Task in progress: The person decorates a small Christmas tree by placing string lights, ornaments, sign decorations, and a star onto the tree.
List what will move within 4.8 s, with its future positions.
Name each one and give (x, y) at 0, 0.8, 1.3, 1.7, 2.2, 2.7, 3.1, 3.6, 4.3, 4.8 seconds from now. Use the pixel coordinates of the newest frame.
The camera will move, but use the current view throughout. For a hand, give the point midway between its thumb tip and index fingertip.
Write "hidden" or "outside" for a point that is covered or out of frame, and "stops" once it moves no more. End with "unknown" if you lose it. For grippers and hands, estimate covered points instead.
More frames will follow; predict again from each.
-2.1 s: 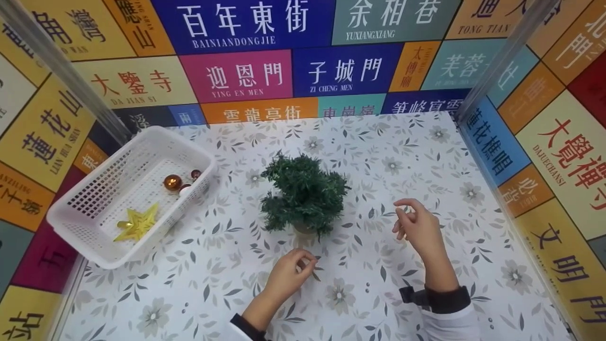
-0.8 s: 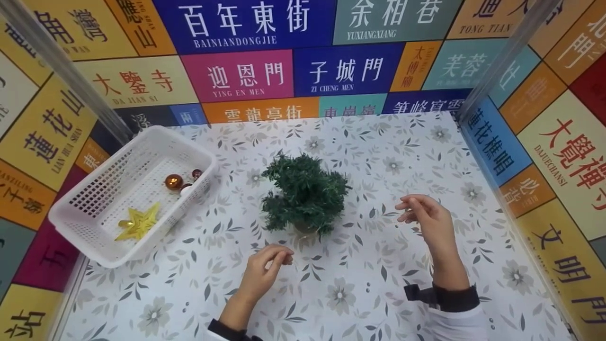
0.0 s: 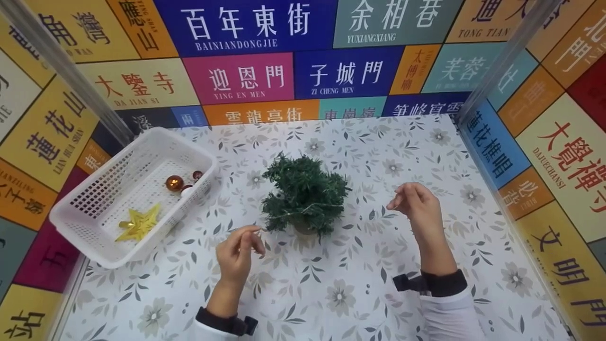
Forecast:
thin wire string lights: (322, 207) (312, 178) (299, 170) (292, 169) (288, 173) (283, 180) (281, 191) (280, 196) (282, 192) (281, 203)
left hand: (260, 227) (240, 181) (224, 157) (215, 154) (203, 160) (197, 172) (194, 195) (199, 210) (187, 200) (200, 230)
right hand: (407, 184) (388, 172) (377, 162) (369, 157) (355, 159) (348, 166) (347, 170) (348, 169) (342, 165) (346, 172)

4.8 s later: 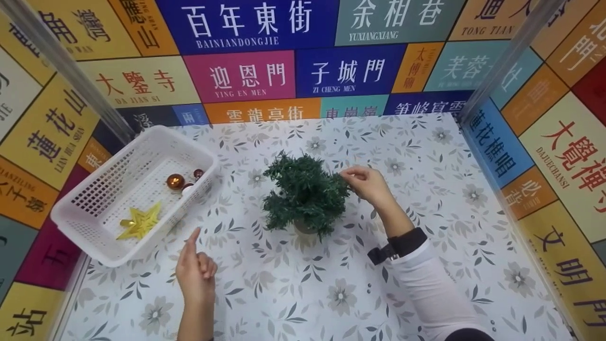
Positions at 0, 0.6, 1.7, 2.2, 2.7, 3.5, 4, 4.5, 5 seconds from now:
thin wire string lights: (282, 202) (288, 217) (298, 224) (298, 228) (297, 229) (297, 227) (305, 220) (309, 216) (310, 213)
left hand: (200, 228) (268, 269) (305, 309) (306, 302) (306, 310) (289, 265) (276, 254) (269, 258) (258, 261)
right hand: (347, 171) (353, 174) (370, 165) (318, 248) (312, 254) (311, 258) (328, 247) (342, 225) (353, 213)

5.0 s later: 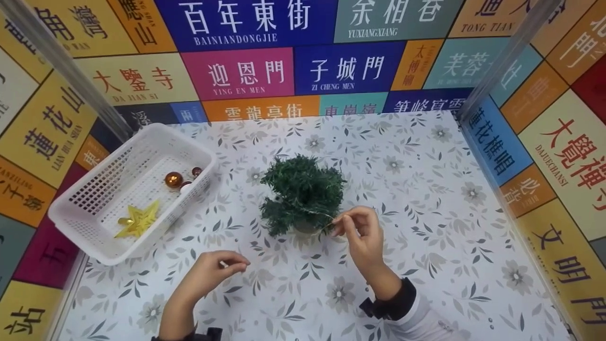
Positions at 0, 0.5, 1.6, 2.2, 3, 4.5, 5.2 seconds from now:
left hand: (256, 259) (259, 233) (265, 164) (271, 162) (268, 187) (287, 214) (292, 205)
right hand: (351, 211) (348, 211) (356, 185) (354, 182) (347, 193) stops

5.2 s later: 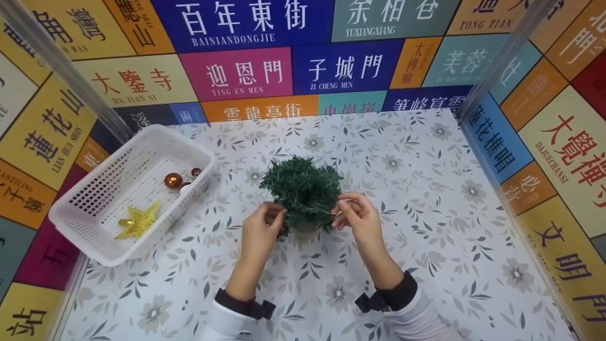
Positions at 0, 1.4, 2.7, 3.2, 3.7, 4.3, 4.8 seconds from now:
right hand: (343, 196) (347, 215) (313, 236) (317, 244) (333, 231) (334, 220) (339, 219)

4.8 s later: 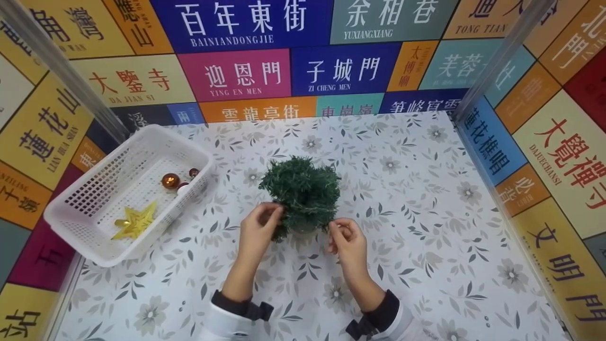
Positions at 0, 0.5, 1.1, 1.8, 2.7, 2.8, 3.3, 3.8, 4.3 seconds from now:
left hand: (288, 203) (281, 203) (267, 199) (200, 192) unknown
right hand: (337, 219) (346, 213) (369, 195) (386, 194) (385, 198) (385, 199) (386, 204) unknown

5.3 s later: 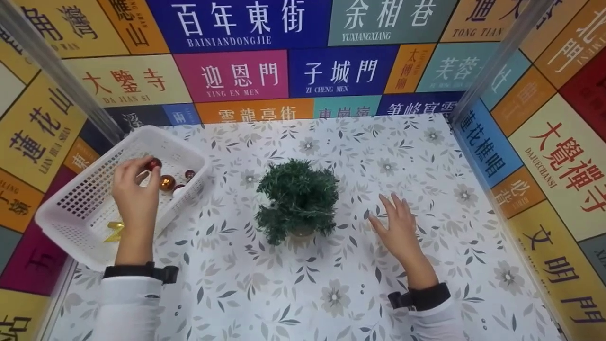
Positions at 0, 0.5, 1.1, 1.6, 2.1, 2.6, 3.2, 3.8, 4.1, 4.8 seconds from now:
dark red ball ornament: (153, 165) (206, 189) (254, 226) (275, 240) (289, 253) (287, 254) (289, 257) (292, 255) stops
left hand: (161, 160) (213, 185) (262, 222) (283, 239) (295, 252) (294, 254) (295, 260) (298, 238) stops
right hand: (381, 202) (380, 204) (374, 204) (341, 225) (309, 235) (312, 237) (305, 239) (300, 239) stops

